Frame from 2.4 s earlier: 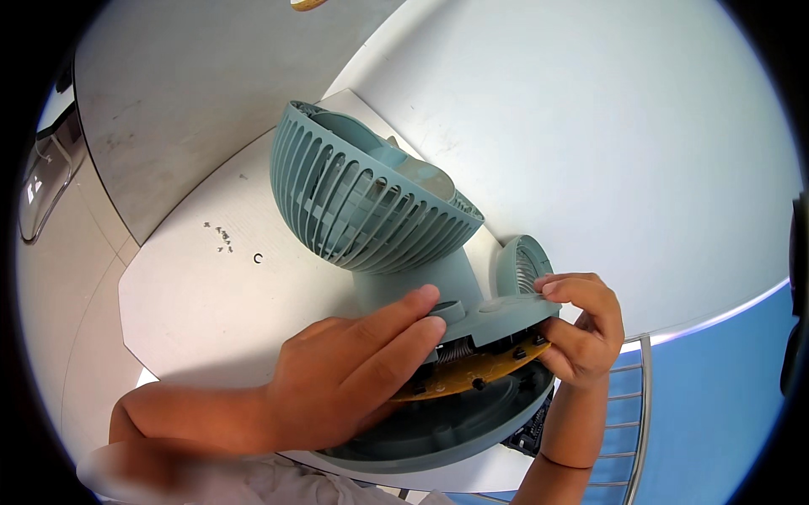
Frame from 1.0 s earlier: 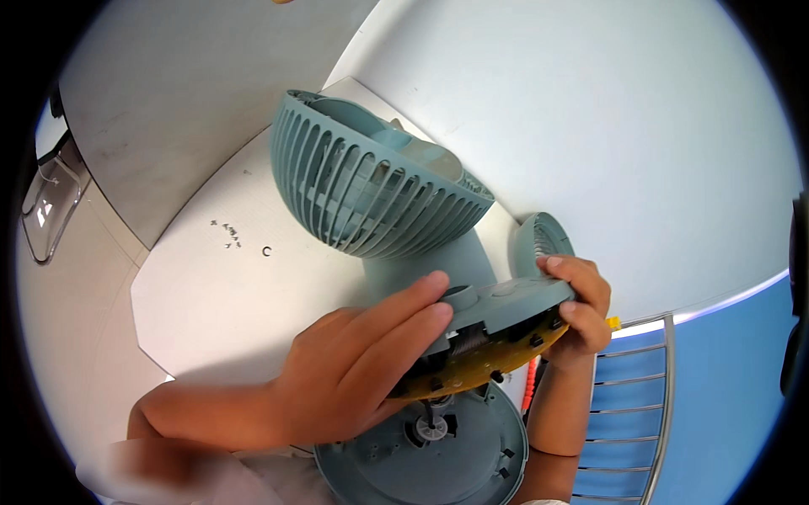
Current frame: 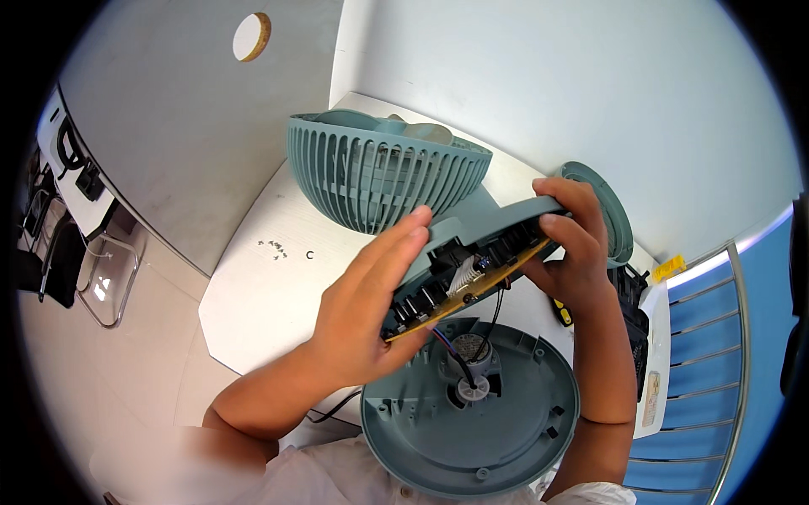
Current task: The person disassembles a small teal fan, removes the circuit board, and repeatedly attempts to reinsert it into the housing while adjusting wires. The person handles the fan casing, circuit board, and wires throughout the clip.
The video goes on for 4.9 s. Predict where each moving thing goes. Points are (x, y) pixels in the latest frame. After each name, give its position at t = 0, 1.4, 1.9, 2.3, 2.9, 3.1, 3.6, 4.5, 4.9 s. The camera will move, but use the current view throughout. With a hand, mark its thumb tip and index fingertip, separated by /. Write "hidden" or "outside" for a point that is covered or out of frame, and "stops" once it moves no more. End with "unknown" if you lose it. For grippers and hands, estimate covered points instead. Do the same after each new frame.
teal fan body: (407, 210) (412, 210) (426, 206) (431, 207) (441, 207) (441, 203) (454, 187) (439, 175) (432, 177)
green and yellow circuit board: (468, 293) (471, 283) (455, 273) (447, 261) (455, 257) (454, 255) (445, 245) (441, 234) (438, 238)
round teal base cover: (470, 410) (470, 410) (470, 410) (470, 410) (470, 410) (478, 406) (489, 364) (393, 327) (401, 338)
left hand: (422, 310)/(426, 223) (435, 312)/(429, 237) (425, 309)/(404, 233) (418, 294)/(393, 220) (421, 292)/(390, 218) (418, 289)/(387, 216) (415, 287)/(373, 210) (308, 232)/(319, 176) (308, 229)/(327, 186)
right hand: (500, 256)/(536, 219) (480, 274)/(543, 214) (482, 275)/(520, 208) (479, 273)/(501, 198) (543, 385)/(579, 345) (527, 390)/(550, 373) (514, 370)/(544, 301) (516, 239)/(513, 233) (516, 239)/(515, 229)

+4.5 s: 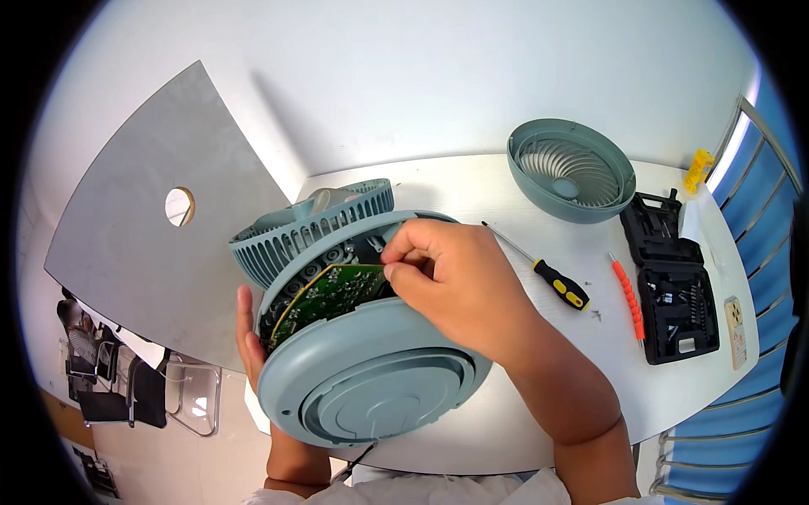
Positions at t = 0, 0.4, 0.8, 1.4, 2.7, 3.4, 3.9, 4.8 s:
teal fan body: (335, 240) (333, 244) (330, 230) (328, 248) (313, 272) (313, 257) (303, 278) (306, 252)
green and yellow circuit board: (329, 298) (331, 301) (326, 293) (347, 307) (353, 311) (346, 294) (369, 297) (371, 264)
round teal base cover: (375, 376) (387, 384) (382, 381) (394, 385) (395, 382) (403, 370) (425, 379) (418, 362)
left hand: (237, 333)/(247, 288) (241, 330)/(258, 290) (265, 327)/(255, 289) (281, 344)/(258, 308) (272, 383)/(283, 372) (336, 414)/(304, 382) (346, 428)/(327, 393) (318, 322)/(299, 310)
right hand: (392, 273)/(395, 266) (398, 271)/(395, 261) (387, 272)/(392, 260) (398, 282)/(410, 268) (410, 267)/(421, 261) (404, 261)/(417, 252) (425, 252)/(431, 244) (439, 232)/(445, 229)

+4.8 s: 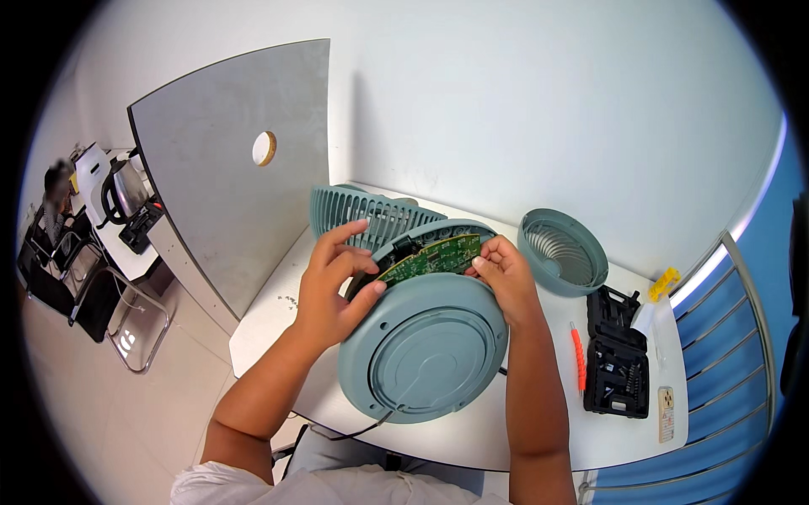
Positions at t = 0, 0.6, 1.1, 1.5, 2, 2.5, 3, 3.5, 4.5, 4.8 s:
teal fan body: (398, 234) (403, 233) (397, 235) (392, 242) (396, 235) (399, 234) (392, 242) (383, 244) (368, 248) (367, 253)
green and yellow circuit board: (430, 261) (428, 256) (422, 267) (422, 269) (418, 271) (418, 272) (400, 284) (409, 295) (412, 285) (410, 288)
round teal base cover: (423, 348) (422, 349) (433, 376) (424, 402) (438, 402) stops
left hand: (382, 286)/(373, 272) (382, 275)/(372, 272) (380, 276)/(369, 270) (381, 276)/(373, 272) (378, 280)/(369, 277) (376, 279)/(369, 278) (377, 281)/(369, 277) (363, 295)/(374, 251) (331, 290)/(384, 255) (334, 286)/(386, 252)
right hand: (474, 259)/(479, 258) (476, 258)/(482, 266) (489, 357)/(518, 339) (477, 444)/(502, 417) (486, 457)/(504, 408) (453, 289)/(444, 233) (421, 273)/(392, 273) (423, 290)/(408, 290) (428, 280)/(408, 274) (424, 280)/(402, 275)

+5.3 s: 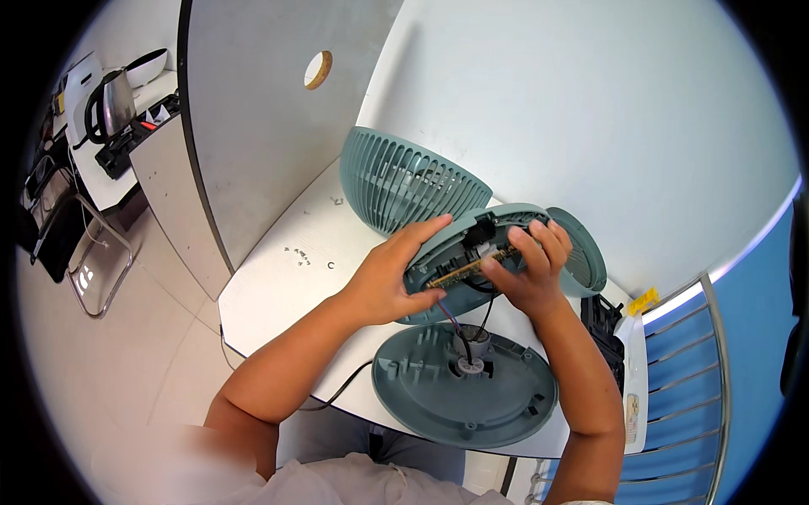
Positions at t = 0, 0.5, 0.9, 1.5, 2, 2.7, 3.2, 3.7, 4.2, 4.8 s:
teal fan body: (432, 210) (430, 209) (426, 202) (441, 214) (449, 217) (455, 195) (451, 204) (452, 210) (451, 211) (444, 208)
green and yellow circuit board: (470, 266) (482, 280) (478, 274) (474, 276) (471, 254) (454, 241) (462, 252) (471, 273) stops
left hand: (439, 302)/(447, 216) (449, 318)/(451, 236) (452, 316)/(447, 248) (450, 300)/(443, 266) (433, 272)/(432, 253) (422, 255)/(412, 234) (425, 271)/(423, 250) (432, 293)/(436, 269) (431, 292)/(434, 267) (435, 287)/(439, 264)
right hand: (487, 262)/(474, 263) (493, 281)/(487, 285) (487, 274)/(479, 276) (484, 271)/(484, 281) (471, 271)/(496, 246) (468, 262)/(493, 213) (481, 266)/(496, 220) (484, 266)/(509, 257) (482, 265)/(500, 258) (483, 264)/(510, 250)

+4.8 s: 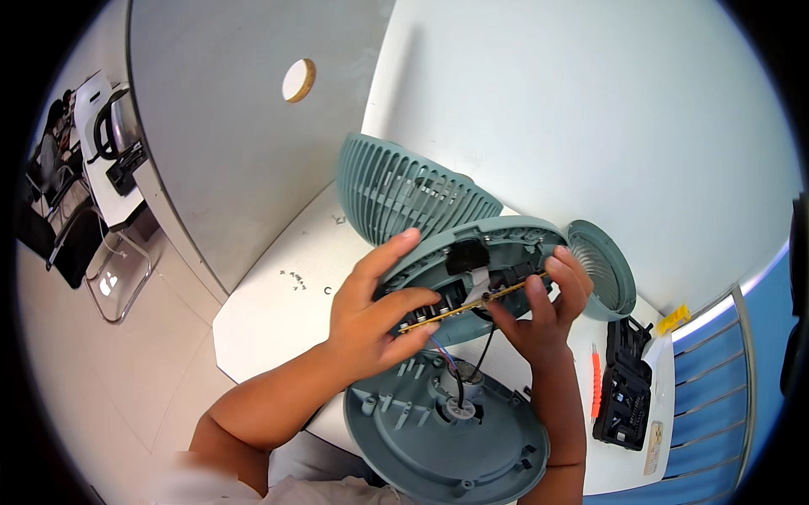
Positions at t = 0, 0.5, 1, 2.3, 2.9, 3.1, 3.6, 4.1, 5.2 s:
teal fan body: (440, 230) (435, 223) (451, 215) (452, 215) (449, 214) (452, 215) (443, 222) (435, 227) (428, 233)
green and yellow circuit board: (470, 302) (471, 287) (465, 285) (464, 284) (463, 282) (463, 279) (466, 281) (463, 286) (477, 300)
left hand: (429, 323)/(432, 297) (423, 308)/(425, 284) (416, 306)/(415, 282) (421, 307)/(419, 281) (421, 300)/(419, 276) unknown
right hand: (491, 294)/(518, 281) (494, 293)/(528, 263) (495, 294)/(518, 266) (492, 295)/(520, 259) (490, 294)/(518, 254) (491, 295)/(520, 255) (485, 298)/(512, 254) (475, 297)/(502, 243) (482, 298)/(524, 260)

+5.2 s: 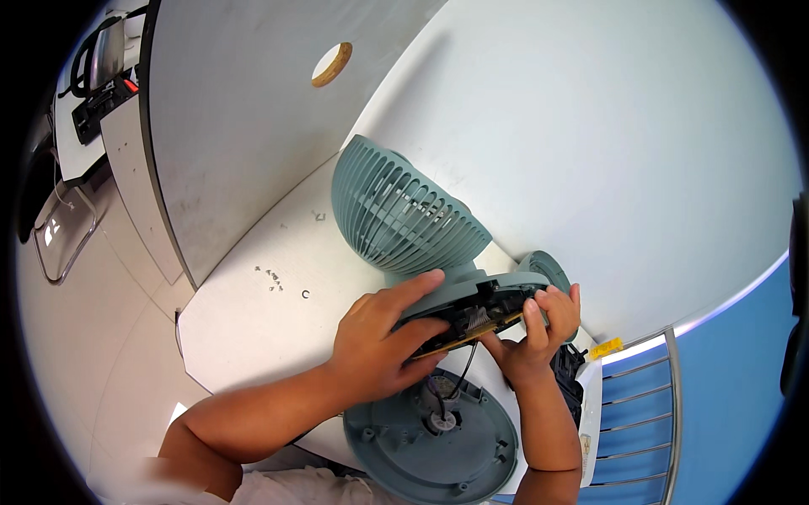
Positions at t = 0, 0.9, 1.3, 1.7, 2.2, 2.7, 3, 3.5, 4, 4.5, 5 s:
green and yellow circuit board: (474, 331) (472, 325) (471, 322) (474, 320) (471, 323) (470, 321) (471, 321) (470, 319) (463, 316) (468, 324) (468, 325)
left hand: (429, 353)/(437, 327) (436, 347)/(441, 294) (436, 348)/(439, 287) (441, 343)/(446, 283) (439, 343)/(442, 285) (441, 344)/(445, 287) (441, 340)/(444, 287) (437, 335)/(444, 288) (433, 331)/(438, 286) (432, 339)/(440, 291) (437, 341)/(441, 291)

